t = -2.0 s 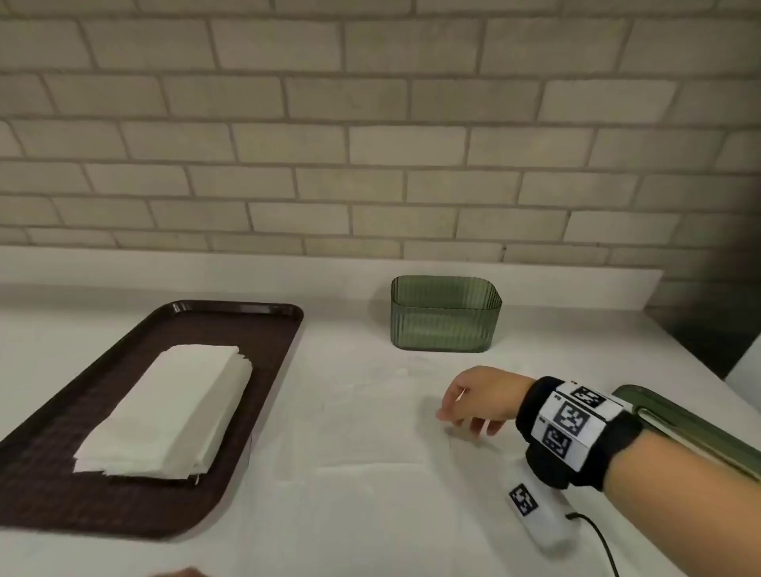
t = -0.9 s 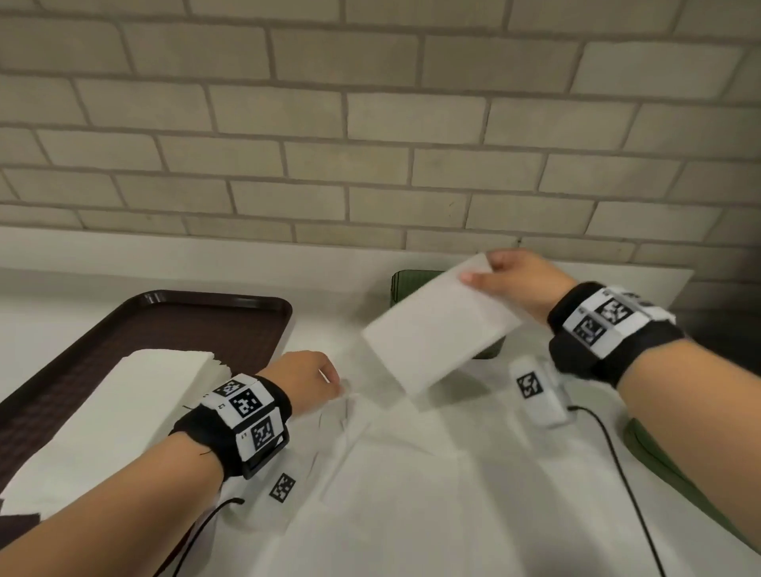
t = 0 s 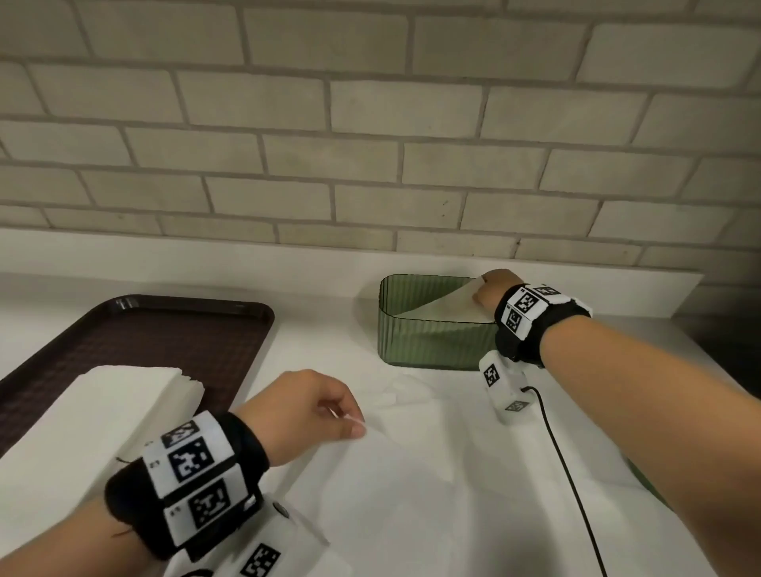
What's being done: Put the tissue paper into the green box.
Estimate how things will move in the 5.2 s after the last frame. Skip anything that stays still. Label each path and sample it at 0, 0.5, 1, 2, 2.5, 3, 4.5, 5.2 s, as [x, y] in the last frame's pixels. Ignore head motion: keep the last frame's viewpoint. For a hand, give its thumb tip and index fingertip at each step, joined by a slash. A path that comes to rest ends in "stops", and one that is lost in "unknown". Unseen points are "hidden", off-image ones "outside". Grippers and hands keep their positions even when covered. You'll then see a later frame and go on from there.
white tissue sheet: [446, 309] [441, 328] hidden hidden hidden hidden hidden hidden
white tissue sheet: [375, 494] [359, 353] [471, 256] [440, 312] [430, 319] hidden hidden hidden
white tissue sheet: hidden hidden [512, 536] [553, 498] [506, 279] [439, 294] [444, 329] [444, 329]
white tissue sheet: hidden hidden hidden hidden hidden hidden [514, 525] [529, 508]
left hand: [369, 428]/[361, 429] [354, 276]/[360, 286] [452, 187]/[445, 186] [405, 289]/[407, 294] [393, 268]/[386, 264] [384, 401]/[377, 386] [370, 373]/[376, 382] [375, 418]/[359, 411]
right hand: [477, 295]/[482, 295] [479, 302]/[476, 279] [516, 528]/[499, 469] [551, 435]/[543, 435] [551, 278]/[544, 274] [474, 289]/[482, 283] [486, 491]/[461, 458] [509, 457]/[499, 443]

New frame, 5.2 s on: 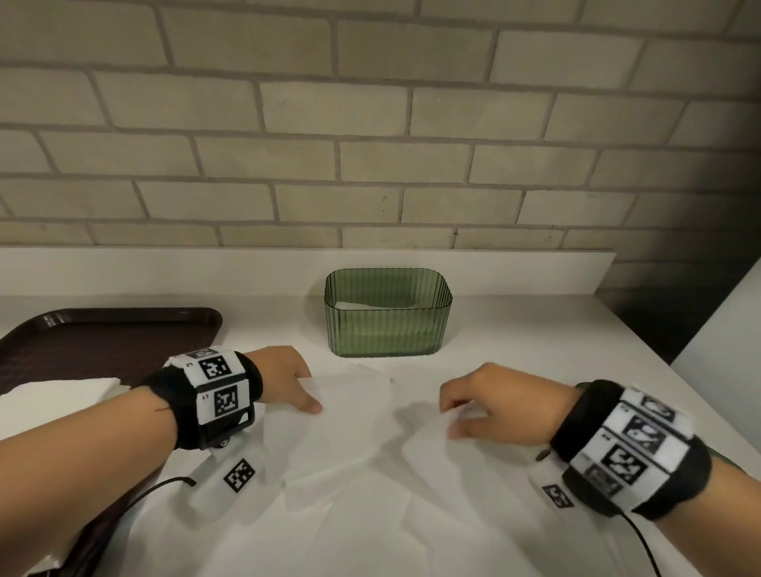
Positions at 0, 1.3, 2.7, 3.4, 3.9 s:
white tissue sheet: [333, 422] [330, 328] [383, 312] [376, 312] hidden
white tissue sheet: [464, 470] [504, 351] [525, 369] [402, 247] [381, 278]
left hand: [323, 407]/[308, 402] [307, 294]/[301, 287] [348, 307]/[342, 291] [333, 428]/[316, 404] [314, 440]/[300, 427]
right hand: [444, 426]/[437, 416] [553, 340]/[564, 346] [540, 334]/[530, 349] [446, 217]/[441, 218] [423, 272]/[417, 277]

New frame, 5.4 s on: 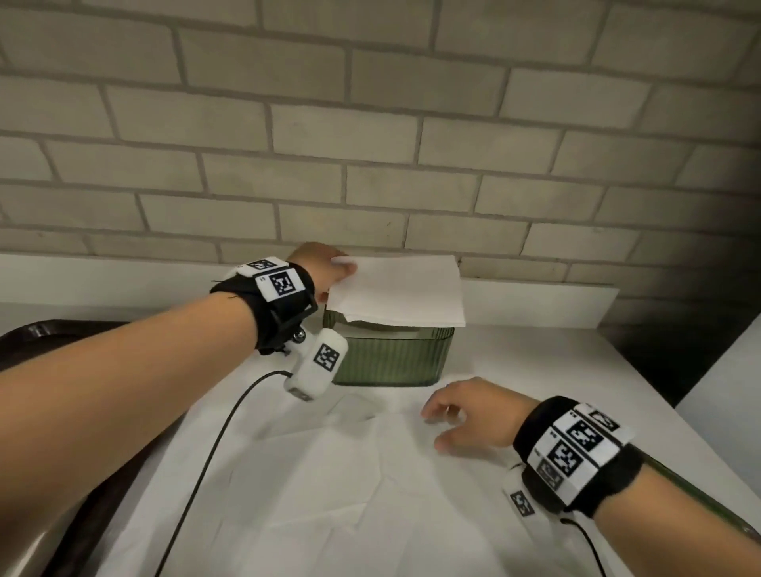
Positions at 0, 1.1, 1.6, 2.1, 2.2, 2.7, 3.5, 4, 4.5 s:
white tissue sheet: [398, 290] hidden hidden hidden hidden [386, 351] hidden hidden hidden
white tissue sheet: hidden hidden hidden hidden hidden hidden [424, 413] [462, 431] [472, 429]
white tissue sheet: hidden hidden hidden hidden hidden [321, 464] [321, 464] [308, 452] [294, 400]

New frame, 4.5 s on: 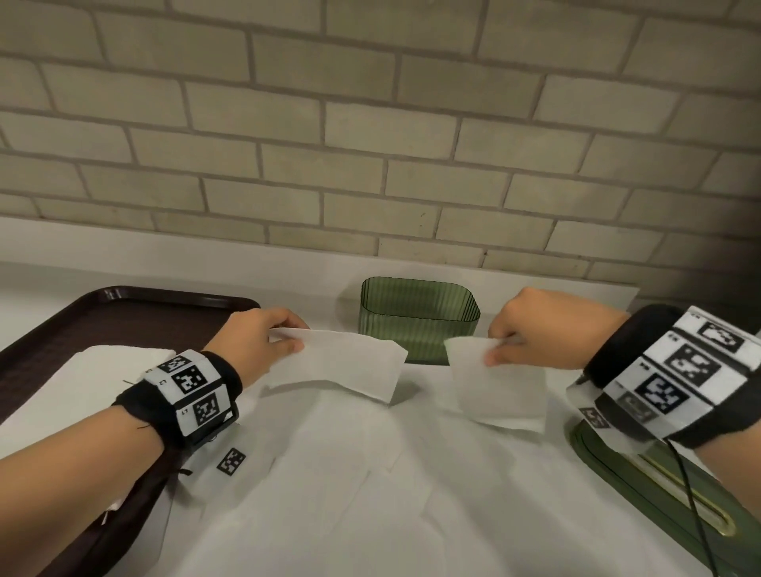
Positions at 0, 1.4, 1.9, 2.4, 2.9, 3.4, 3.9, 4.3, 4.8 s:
white tissue sheet: [499, 383] hidden [413, 319] [418, 314] hidden hidden hidden hidden hidden
white tissue sheet: [337, 363] [341, 384] [339, 361] [414, 274] [418, 301] [419, 306] [416, 318] stops
white tissue sheet: hidden hidden hidden hidden hidden hidden hidden [480, 460] [511, 408]
left hand: [301, 342]/[305, 333] [317, 364]/[328, 349] [305, 331]/[314, 333] [378, 251]/[368, 257] [399, 279]/[376, 276] [394, 287]/[386, 285] [381, 296]/[377, 290] [385, 273]/[385, 269] [333, 417]/[330, 388]

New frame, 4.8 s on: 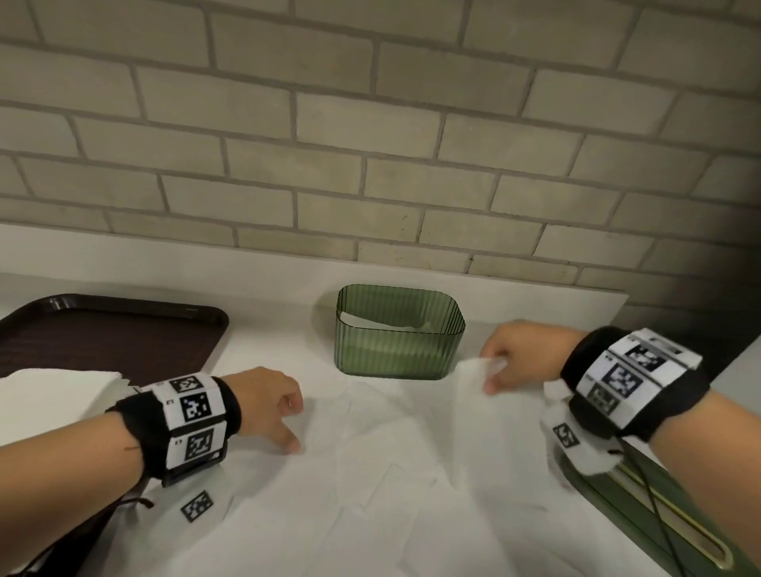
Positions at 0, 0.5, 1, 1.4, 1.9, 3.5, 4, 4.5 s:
white tissue sheet: [497, 434] [413, 277] [392, 312] [392, 312] [386, 316] [389, 334] stops
white tissue sheet: [297, 464] [297, 464] [297, 464] [297, 464] [297, 464] [297, 464] [297, 464] [282, 429]
left hand: [302, 445]/[301, 410] [299, 459]/[303, 389] [302, 448]/[298, 403] [303, 441]/[295, 399] [304, 441]/[302, 395] [304, 441]/[308, 389] [304, 436]/[306, 387] [288, 353]/[303, 348]
right hand: [481, 390]/[490, 385] [439, 273]/[446, 271] [421, 289]/[440, 295] [417, 294]/[427, 297] [414, 325]/[429, 317] [427, 332]/[437, 326] [423, 330]/[428, 323] [403, 405]/[390, 394]

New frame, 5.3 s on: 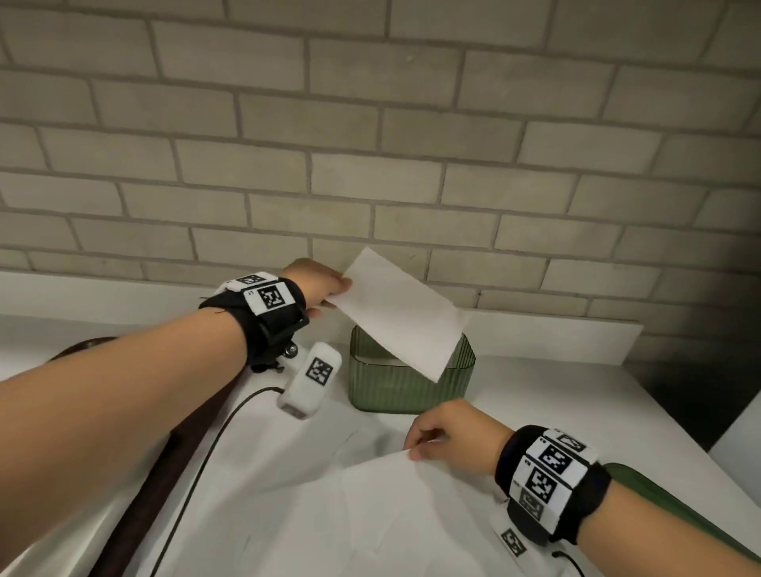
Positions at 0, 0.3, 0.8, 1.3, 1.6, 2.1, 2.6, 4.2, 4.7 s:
white tissue sheet: [398, 312] [415, 332] [420, 337] [426, 360] [402, 364] [402, 364] [402, 364] hidden hidden
white tissue sheet: [398, 506] [405, 498] [410, 498] [418, 501] [427, 494] [418, 474] [406, 411] [410, 360] [403, 362]
white tissue sheet: hidden hidden hidden hidden hidden hidden hidden [320, 488] [321, 422]
left hand: [349, 277]/[345, 280] [367, 316]/[367, 322] [390, 321]/[370, 345] [369, 344]/[369, 342] [371, 329]/[367, 334] [385, 462]/[373, 445] [370, 414]/[366, 414] [323, 439]/[327, 438] [322, 376]/[322, 377]
right hand: [408, 454]/[405, 455] [437, 467]/[422, 432] [449, 477]/[454, 447] [448, 479]/[448, 448] [454, 455]/[455, 453] [460, 420]/[465, 427] [449, 421]/[443, 415] [453, 352]/[463, 353] [432, 367]/[441, 351]

